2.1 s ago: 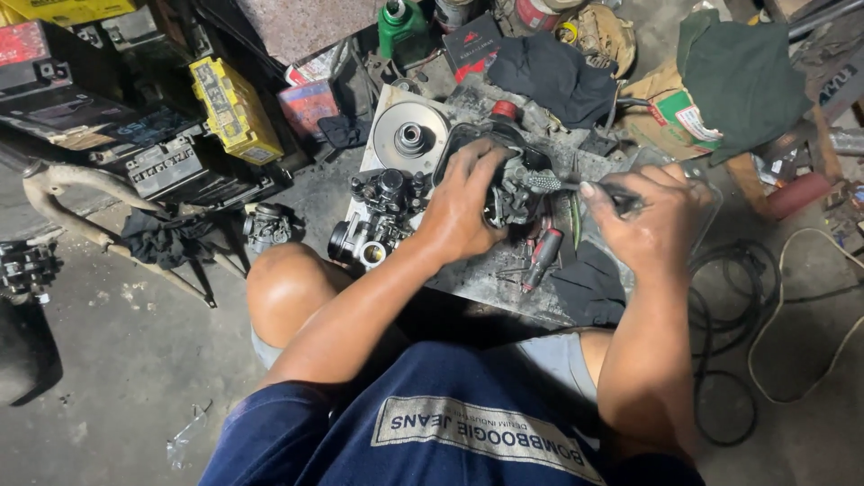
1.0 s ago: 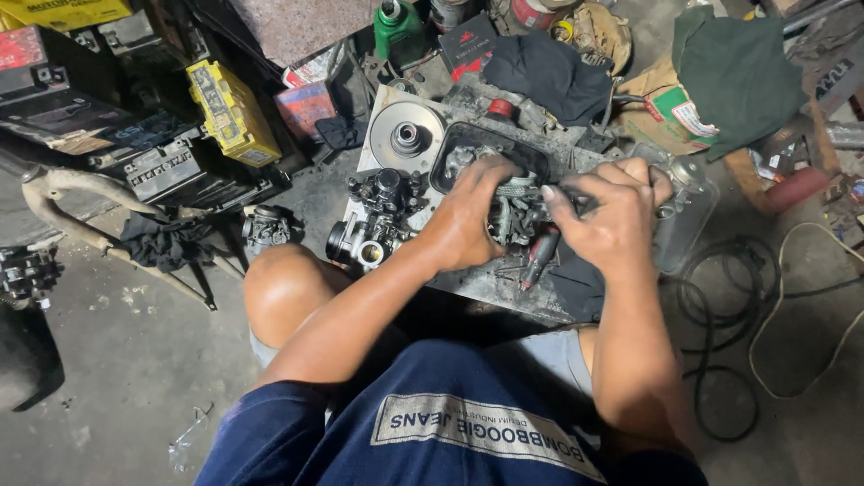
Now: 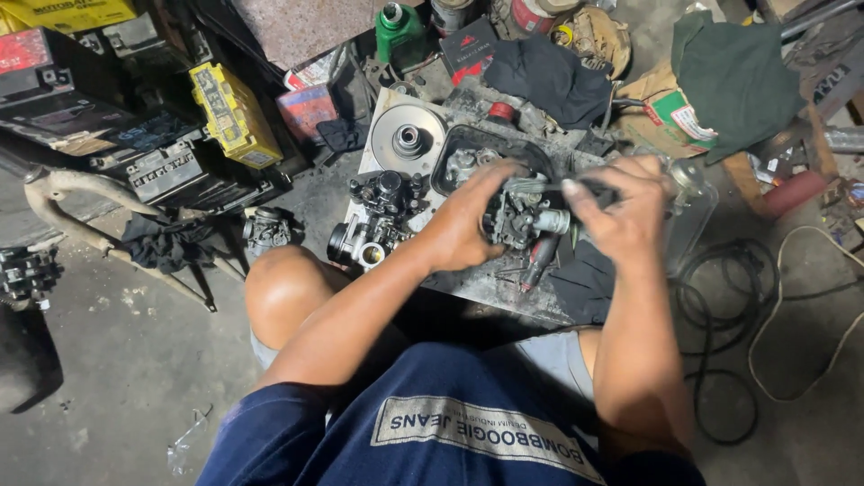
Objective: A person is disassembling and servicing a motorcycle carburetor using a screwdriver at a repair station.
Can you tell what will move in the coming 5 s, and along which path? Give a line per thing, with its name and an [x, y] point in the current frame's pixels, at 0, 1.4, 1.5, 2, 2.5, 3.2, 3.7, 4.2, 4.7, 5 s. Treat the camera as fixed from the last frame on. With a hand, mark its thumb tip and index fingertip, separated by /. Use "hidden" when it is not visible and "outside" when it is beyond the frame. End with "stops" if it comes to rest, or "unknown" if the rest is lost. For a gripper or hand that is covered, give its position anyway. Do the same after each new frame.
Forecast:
grey metal carburetor body: [521, 216] [517, 207] [516, 208] [513, 206] [520, 218] [512, 192] [523, 180] [519, 183] [507, 189] [502, 184]
dark-handled cleaning toothbrush: [562, 188] [590, 175] [571, 182] [567, 180] [555, 191] [571, 173] [564, 175] [541, 202] [524, 204] [524, 203]
left hand: [510, 256]/[527, 171] [504, 242]/[509, 161] [508, 248]/[512, 165] [499, 254]/[506, 153] [502, 259]/[525, 164] [501, 228]/[501, 144] [507, 225]/[502, 143] [494, 217]/[485, 137] [502, 228]/[499, 160] [503, 220]/[495, 161]
right hand: [571, 188]/[577, 184] [599, 180]/[603, 177] [582, 183]/[588, 178] [579, 185]/[593, 179] [542, 187]/[560, 183] [557, 189]/[569, 178] [513, 195]/[533, 183] [522, 197]/[544, 175] [520, 219]/[527, 180] [515, 213]/[523, 176]

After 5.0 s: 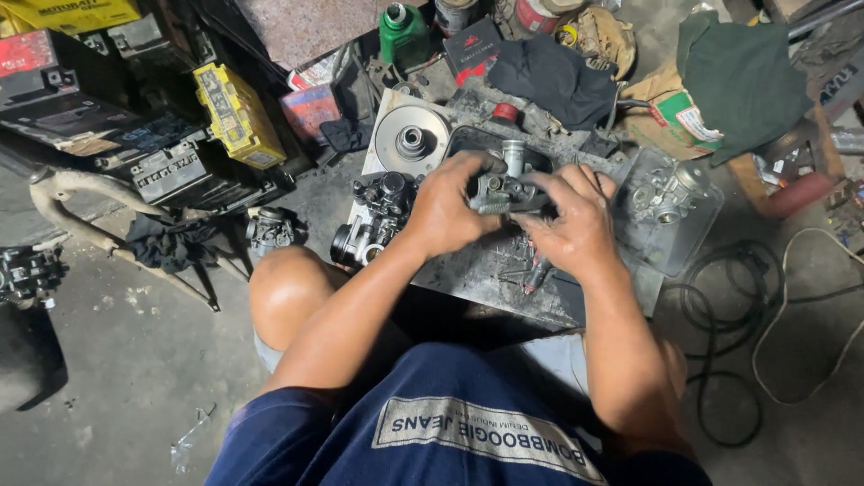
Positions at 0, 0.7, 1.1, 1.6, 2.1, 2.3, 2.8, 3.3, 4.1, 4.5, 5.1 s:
grey metal carburetor body: [505, 188] [478, 163] [477, 160] [491, 172] [512, 202] [511, 195] [517, 210] [517, 198] [511, 196] [515, 206] [506, 192]
dark-handled cleaning toothbrush: [527, 207] [557, 185] [552, 186] [608, 178] [550, 195] [566, 192] [551, 200] [581, 192] [596, 189] [554, 195] [568, 193]
left hand: [505, 223]/[497, 164] [477, 193]/[468, 143] [480, 191]/[466, 137] [490, 200]/[478, 139] [496, 227]/[508, 160] [492, 224]/[503, 154] [497, 235]/[513, 168] [494, 227]/[506, 161] [491, 224]/[500, 157] [493, 232]/[509, 168] [486, 217]/[500, 161]
right hand: [517, 217]/[526, 180] [558, 197]/[572, 185] [548, 198]/[555, 184] [613, 180]/[614, 171] [549, 190]/[557, 193] [573, 191]/[582, 189] [551, 196]/[554, 199] [590, 194]/[593, 195] [606, 191]/[613, 191] [559, 195]/[565, 196] [572, 196]/[589, 195]

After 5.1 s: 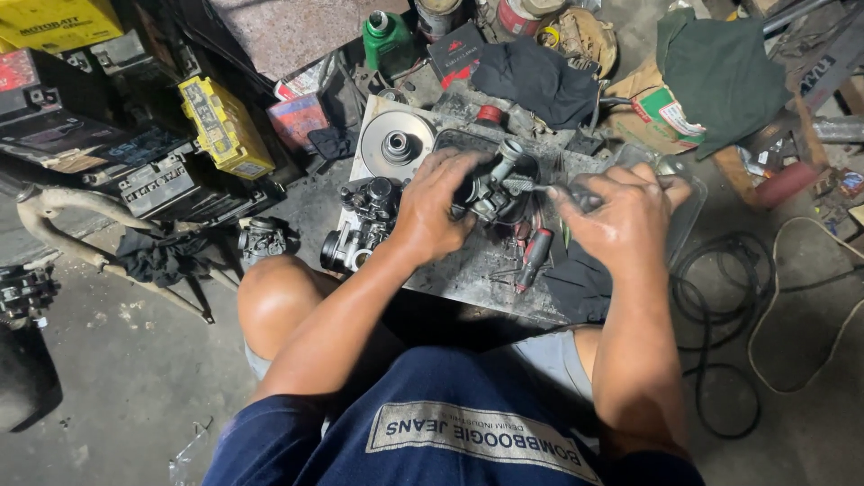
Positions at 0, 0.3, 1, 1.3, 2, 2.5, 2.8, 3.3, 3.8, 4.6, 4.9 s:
grey metal carburetor body: [491, 190] [491, 191] [486, 182] [484, 177] [476, 176] [469, 168] [477, 171] [465, 159] [480, 167] [468, 162] [472, 160]
dark-handled cleaning toothbrush: [552, 189] [546, 195] [552, 179] [552, 192] [506, 204] [534, 193] [511, 203] [575, 183] [558, 196] [543, 182] [549, 177]
left hand: [473, 217]/[483, 160] [470, 217]/[482, 159] [471, 213]/[476, 151] [468, 211]/[469, 147] [467, 205]/[459, 145] [464, 199]/[453, 139] [471, 203]/[462, 144] [473, 185]/[447, 135] [482, 196]/[458, 141] [466, 185]/[442, 139] [462, 187]/[443, 138]
right hand: [556, 192]/[573, 190] [550, 196]/[566, 193] [550, 185]/[571, 177] [557, 194]/[568, 191] [509, 211]/[530, 202] [540, 198]/[559, 207] [510, 209]/[532, 205] [579, 188]/[597, 186] [561, 196]/[571, 194] [536, 196]/[546, 178] [541, 184]/[555, 174]

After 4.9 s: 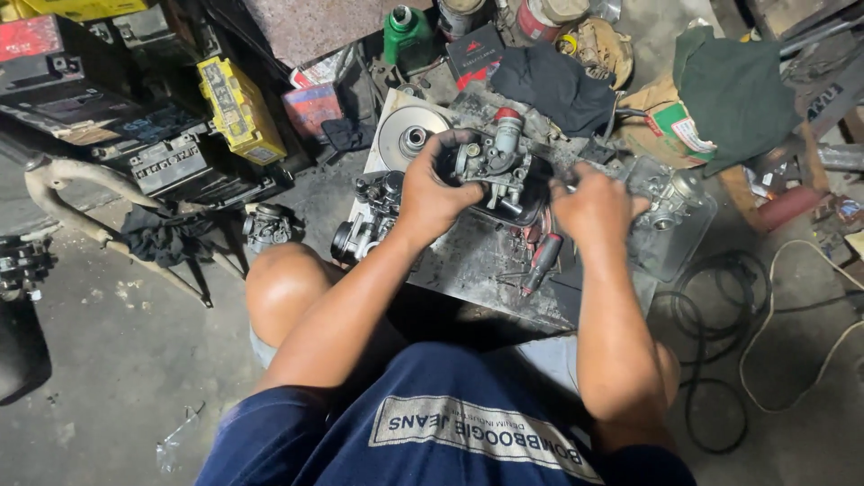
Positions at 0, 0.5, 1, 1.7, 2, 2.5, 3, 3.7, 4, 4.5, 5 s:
grey metal carburetor body: [494, 161] [498, 163] [505, 173] [504, 173] [503, 172] [505, 174] [502, 169] [505, 170] [510, 184] [527, 195] [526, 184]
dark-handled cleaning toothbrush: [564, 184] [573, 188] [568, 196] [577, 196] [565, 196] [553, 201] [582, 191] [601, 183] [573, 161] [594, 160] [614, 166]
left hand: [483, 187]/[466, 137] [481, 190]/[472, 139] [487, 196]/[483, 141] [487, 197]/[483, 142] [484, 195]/[482, 140] [485, 196]/[482, 141] [480, 195]/[478, 139] [482, 197]/[479, 139] [491, 206]/[492, 150] [501, 212]/[522, 145] [529, 233]/[506, 135]
right hand: [556, 189]/[570, 181] [573, 187]/[582, 192] [571, 193]/[581, 195] [579, 192]/[591, 199] [571, 194]/[580, 200] [551, 196]/[563, 201] [586, 190]/[597, 197] [614, 185]/[622, 193] [541, 194]/[554, 170] [553, 178]/[558, 177] [558, 171]/[562, 163]

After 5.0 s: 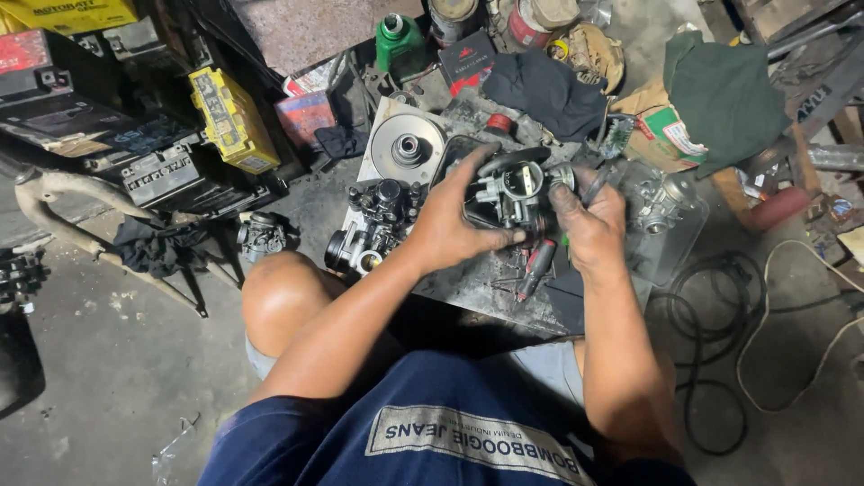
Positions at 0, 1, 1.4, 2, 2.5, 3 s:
grey metal carburetor body: [516, 192] [488, 183] [478, 178] [496, 192] [494, 187] [499, 193]
dark-handled cleaning toothbrush: [602, 173] [537, 202] [581, 182] [561, 199] [555, 204] [566, 192]
left hand: [519, 240]/[494, 144] [501, 222]/[464, 149] [484, 223]/[445, 148] [485, 246]/[475, 156] [484, 229]/[473, 147] [485, 241]/[479, 160]
right hand: [548, 178]/[551, 170] [533, 210]/[538, 201] [592, 193]/[589, 182] [572, 201]/[564, 195] [573, 212]/[561, 215] [583, 198]/[576, 190]

